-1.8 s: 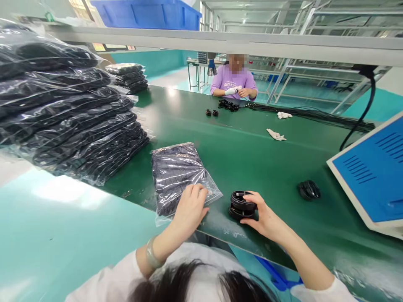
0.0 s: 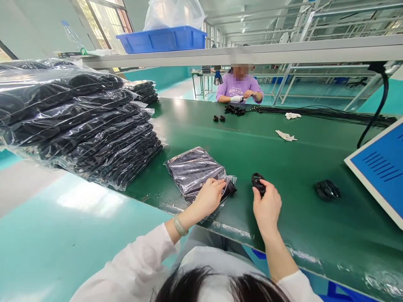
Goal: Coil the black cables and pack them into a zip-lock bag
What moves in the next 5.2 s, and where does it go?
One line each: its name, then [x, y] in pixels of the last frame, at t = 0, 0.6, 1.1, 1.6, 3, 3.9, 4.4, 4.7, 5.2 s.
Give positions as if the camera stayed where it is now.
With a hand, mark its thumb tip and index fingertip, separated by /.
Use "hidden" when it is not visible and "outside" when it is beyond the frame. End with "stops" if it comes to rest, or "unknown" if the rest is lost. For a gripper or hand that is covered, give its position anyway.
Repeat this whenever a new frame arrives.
clear zip-lock bag of black cables: [197, 177] [200, 182] [202, 184] [202, 182] [197, 177] [200, 176] [201, 177] [200, 176] [198, 181]
coiled black cable bundle: [258, 183] [265, 188] stops
left hand: [221, 190]/[228, 184] [226, 170]/[231, 172] [236, 176]/[234, 175] [240, 180]/[240, 181] [213, 200]/[220, 186] [234, 172]/[234, 175] [230, 158]/[230, 160] [225, 163]/[225, 161] [224, 172]/[224, 169]
right hand: [255, 187]/[258, 181] [235, 191]/[233, 182] [232, 188]/[229, 180] [233, 185]/[229, 181] [226, 196]/[222, 199] [233, 185]/[227, 181] [238, 175]/[237, 173] [238, 173]/[237, 172] [239, 192]/[235, 188]

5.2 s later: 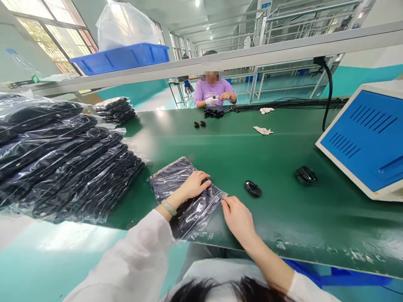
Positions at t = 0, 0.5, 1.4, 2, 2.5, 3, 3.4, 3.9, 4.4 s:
clear zip-lock bag of black cables: [186, 195] [183, 192] [185, 198] [191, 194] [193, 190] [192, 190] [189, 193] [187, 195] [185, 192]
coiled black cable bundle: [253, 189] [255, 189] [218, 202] [223, 195] [223, 178] [223, 181] [222, 186] [217, 193] [216, 192]
left hand: [210, 180]/[211, 177] [224, 192]/[215, 196] [219, 190]/[218, 188] [225, 181]/[228, 176] [228, 166]/[225, 168] [222, 166]/[216, 176] [222, 168]/[217, 180] [220, 169]/[215, 182] [210, 187]/[213, 183]
right hand: [227, 198]/[224, 195] [255, 192]/[258, 183] [217, 204]/[221, 199] [220, 194]/[223, 188] [218, 180]/[224, 172] [219, 180]/[226, 176] [217, 184]/[223, 182] [215, 185]/[222, 190] [216, 185]/[222, 191]

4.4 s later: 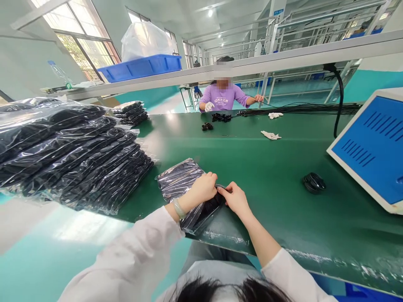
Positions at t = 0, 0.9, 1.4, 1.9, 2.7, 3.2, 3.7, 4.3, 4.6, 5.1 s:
left hand: [213, 188]/[216, 184] [225, 205]/[225, 191] [211, 218]/[206, 198] [210, 208]/[206, 194] [211, 205]/[211, 189] [218, 204]/[210, 188] [216, 202]/[210, 186] [204, 211]/[202, 195] [207, 207]/[206, 195] [206, 205]/[207, 194]
right hand: [220, 187]/[225, 193] [223, 181]/[225, 180] [215, 209]/[213, 210] [210, 200]/[212, 204] [223, 199]/[225, 207] [226, 203]/[226, 209] [225, 203]/[227, 207] [213, 213]/[216, 218] [216, 210]/[216, 217] [215, 204]/[216, 210]

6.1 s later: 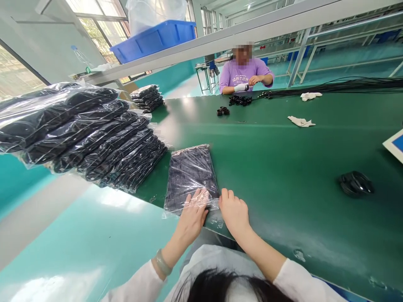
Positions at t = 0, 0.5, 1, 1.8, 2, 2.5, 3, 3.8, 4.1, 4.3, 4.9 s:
left hand: [205, 209]/[209, 193] [201, 215]/[205, 199] [208, 232]/[211, 215] [181, 229]/[176, 224] [174, 217]/[166, 213] [177, 220]/[173, 215] [178, 219]/[178, 225] [186, 207]/[183, 190] [191, 205]/[187, 185] [194, 201]/[195, 184] [193, 201]/[195, 186]
right hand: [224, 197]/[224, 194] [222, 200]/[219, 188] [212, 196]/[203, 185] [184, 211]/[179, 193] [178, 212]/[173, 195] [186, 205]/[179, 200] [176, 211]/[170, 201] [199, 199]/[193, 186] [218, 193]/[217, 174] [208, 199]/[207, 180] [198, 193]/[197, 182]

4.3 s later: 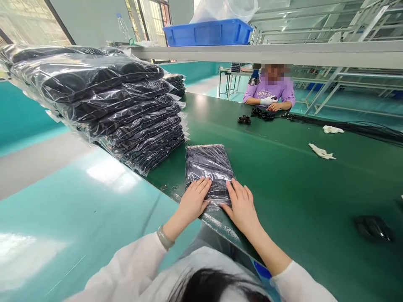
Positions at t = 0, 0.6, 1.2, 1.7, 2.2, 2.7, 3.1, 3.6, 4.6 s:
clear zip-lock bag of black cables: [210, 174] [209, 173] [207, 171] [206, 171] [206, 171] [205, 171] [206, 171] [211, 181] [209, 183]
left hand: [209, 198]/[213, 181] [207, 197]/[212, 183] [214, 192]/[215, 177] [217, 191]/[221, 177] [226, 188]/[227, 172] [235, 185]/[232, 170] [232, 184]/[236, 173] [224, 214]/[240, 204] [207, 186]/[206, 174]
right hand: [223, 199]/[228, 181] [213, 191]/[214, 180] [233, 190]/[236, 180] [229, 186]/[233, 177] [238, 186]/[242, 191] [241, 187]/[241, 191] [242, 187]/[242, 192] [248, 213]/[245, 210] [214, 182]/[219, 168]

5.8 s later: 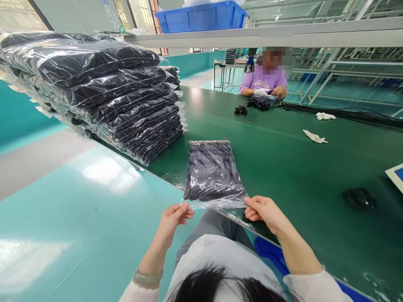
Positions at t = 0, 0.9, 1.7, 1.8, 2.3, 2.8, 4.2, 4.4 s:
clear zip-lock bag of black cables: [213, 173] [219, 180] [219, 180] [218, 181] [215, 183] [216, 177] [220, 179] [221, 179]
left hand: [191, 203]/[191, 210] [189, 213]/[188, 221] [199, 212]/[197, 219] [197, 212]/[196, 218] [230, 212]/[232, 219] [229, 219]/[236, 214] [231, 211]/[234, 209] [238, 212]/[243, 207]
right hand: [241, 197]/[247, 207] [251, 211]/[257, 220] [251, 209]/[255, 220] [250, 209]/[254, 220] [244, 207]/[248, 219] [246, 217]/[240, 210] [255, 215]/[250, 216] [252, 214]/[249, 213]

